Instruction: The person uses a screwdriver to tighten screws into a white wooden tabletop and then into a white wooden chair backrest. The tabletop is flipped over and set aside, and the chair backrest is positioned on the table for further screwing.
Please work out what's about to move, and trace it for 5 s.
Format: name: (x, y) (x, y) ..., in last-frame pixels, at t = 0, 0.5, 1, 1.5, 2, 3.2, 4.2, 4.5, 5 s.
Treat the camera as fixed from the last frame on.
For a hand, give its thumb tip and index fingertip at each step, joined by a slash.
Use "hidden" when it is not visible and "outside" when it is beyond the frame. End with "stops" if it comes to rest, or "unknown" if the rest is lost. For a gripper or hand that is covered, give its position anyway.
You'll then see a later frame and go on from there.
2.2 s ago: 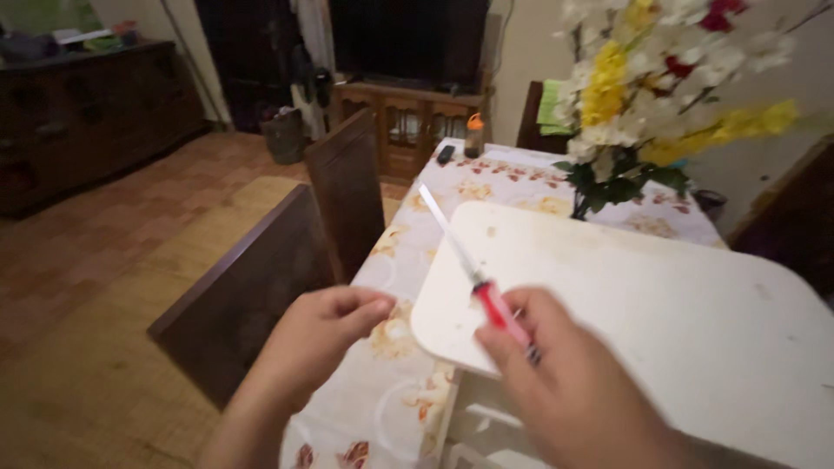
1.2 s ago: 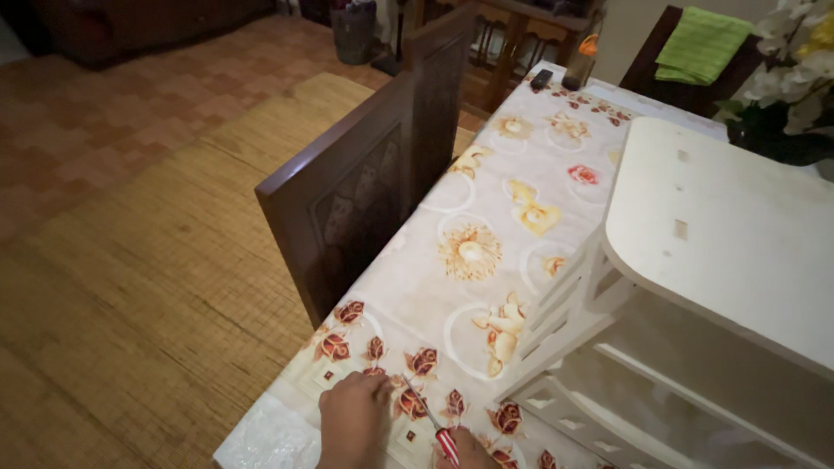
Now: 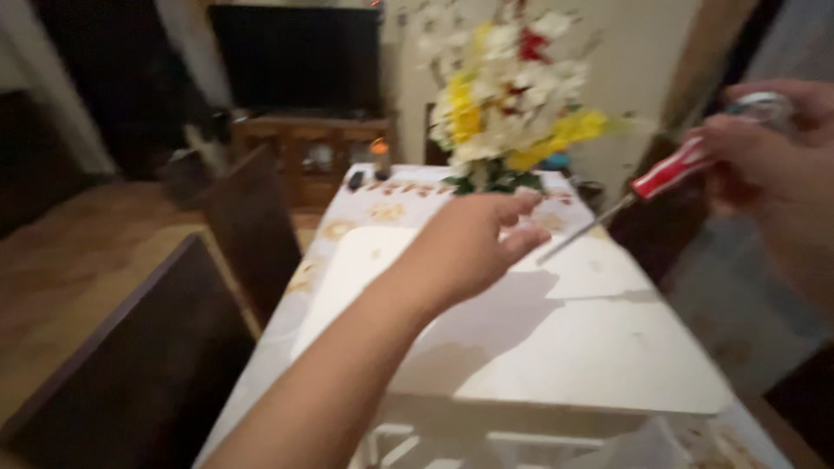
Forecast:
red and white striped screwdriver: (657, 180) (607, 202) (604, 202) (598, 201) (597, 207) (611, 207) (593, 211) (598, 207) (589, 214)
left hand: (547, 237)/(541, 199) (577, 270)/(576, 259) (575, 272)/(573, 267) (584, 269)/(580, 269) (580, 282)/(573, 279) stops
right hand: (726, 125)/(736, 96) (622, 153)/(618, 125) (609, 145)/(622, 122) (603, 143)/(592, 131) (588, 141)/(606, 138) (653, 169)/(610, 160) (603, 174)/(564, 169) (596, 153)/(644, 153) (608, 185)/(564, 176)

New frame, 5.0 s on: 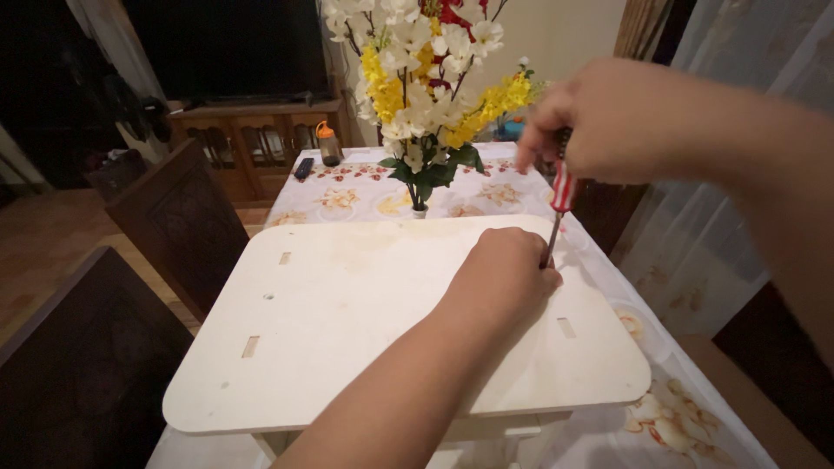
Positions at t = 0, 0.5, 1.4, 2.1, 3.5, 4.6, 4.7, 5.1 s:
red and white striped screwdriver: (562, 198) (568, 192) (574, 191) (577, 189) (582, 184) (574, 192) stops
right hand: (581, 165)/(533, 156) (596, 142)/(581, 145) (601, 147)/(562, 156) (616, 139)/(587, 150) (609, 113)/(612, 107) (578, 167)/(541, 131) (547, 161)/(542, 107) (586, 131)/(613, 119)

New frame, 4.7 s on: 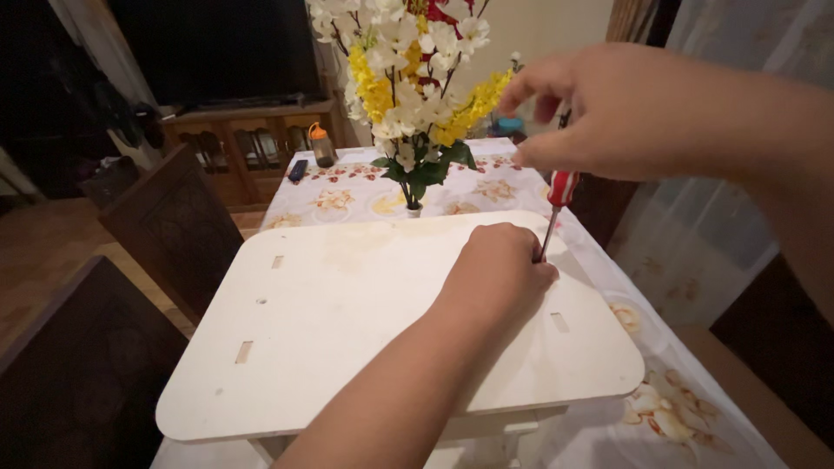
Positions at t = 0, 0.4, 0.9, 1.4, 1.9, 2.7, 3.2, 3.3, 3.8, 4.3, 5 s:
red and white striped screwdriver: (560, 193) (565, 194) (571, 194) (579, 192) (580, 190) (566, 191) (565, 203) (565, 200) (574, 192) (565, 187) (573, 192)
right hand: (533, 162)/(527, 109) (570, 132)/(597, 120) (535, 135)/(567, 92) (588, 155)/(595, 137) (557, 131)/(604, 86) (543, 149)/(563, 92) (605, 163)/(560, 162) (587, 166)/(541, 159) (582, 152)/(590, 126) (539, 147)/(565, 87) (570, 143)/(542, 128)

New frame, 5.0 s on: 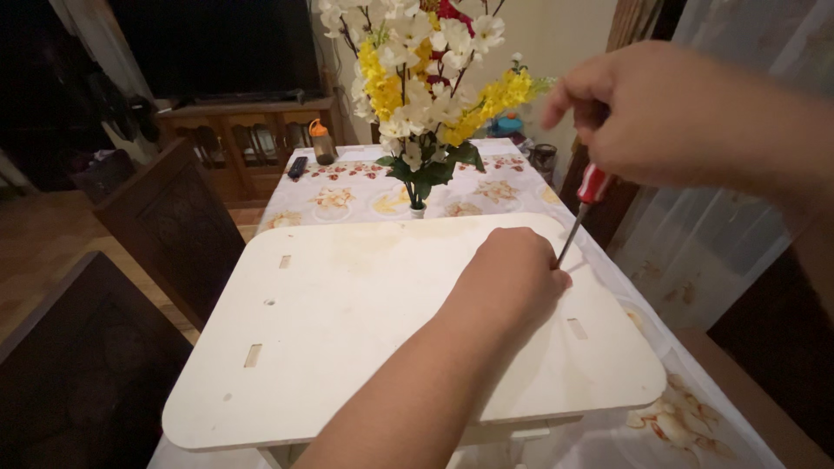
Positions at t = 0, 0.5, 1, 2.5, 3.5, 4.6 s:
red and white striped screwdriver: (590, 189) (585, 183) (580, 194) (588, 195) (586, 187) (559, 194)
right hand: (589, 137)/(558, 122) (597, 124)/(600, 97) (558, 121)/(604, 81) (586, 143)/(569, 133) (557, 129)/(580, 77) (526, 138)/(584, 89)

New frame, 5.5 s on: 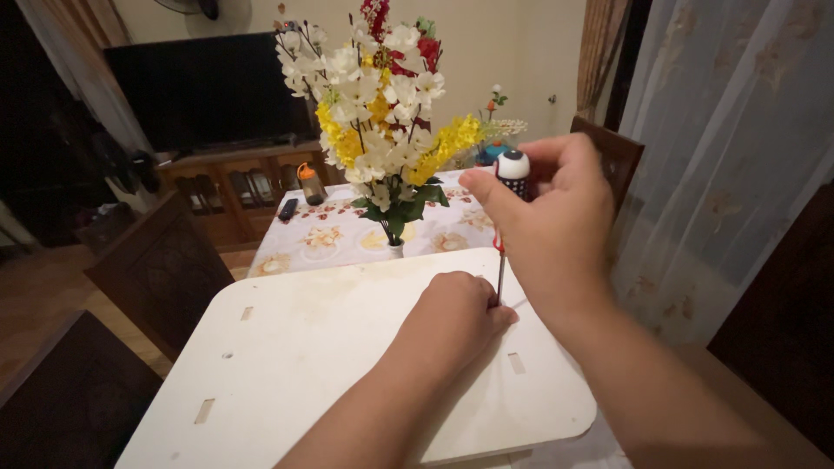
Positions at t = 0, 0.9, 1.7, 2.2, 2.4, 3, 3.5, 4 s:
red and white striped screwdriver: (500, 241) (486, 243) (500, 234) (506, 235) (519, 231) (515, 228) (506, 225) (523, 226)
right hand: (473, 177)/(515, 156) (458, 180)/(486, 170) (491, 176)/(488, 142) (484, 150)/(501, 122) (493, 143)/(534, 137) (505, 155)/(498, 107) (479, 151)/(514, 116) (522, 137)/(528, 105)

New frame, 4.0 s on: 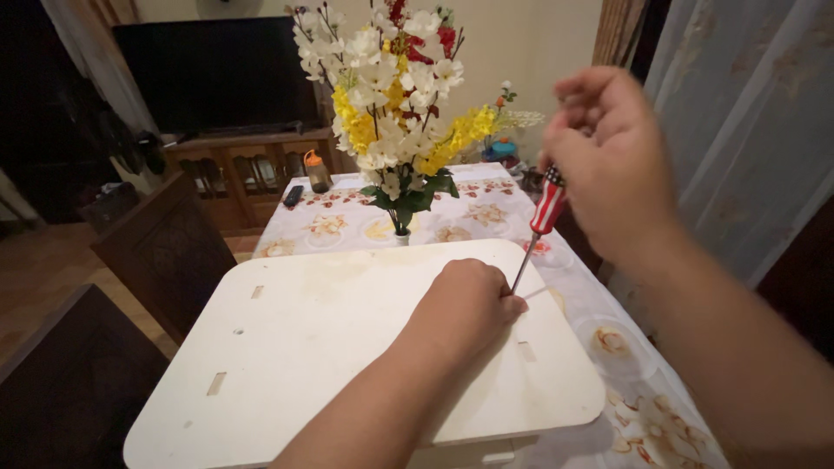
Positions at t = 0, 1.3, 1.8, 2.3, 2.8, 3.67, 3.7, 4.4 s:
red and white striped screwdriver: (543, 219) (511, 218) (541, 209) (423, 253) outside outside outside outside
small metal screw: hidden hidden hidden (315, 254) outside hidden hidden hidden
left hand: (520, 306)/(504, 306) (520, 306)/(500, 307) (516, 298)/(503, 299) (311, 255)/(317, 273) outside outside outside outside
right hand: (549, 126)/(556, 93) (491, 166)/(506, 140) (527, 135)/(565, 98) (480, 224)/(482, 217) outside outside outside outside

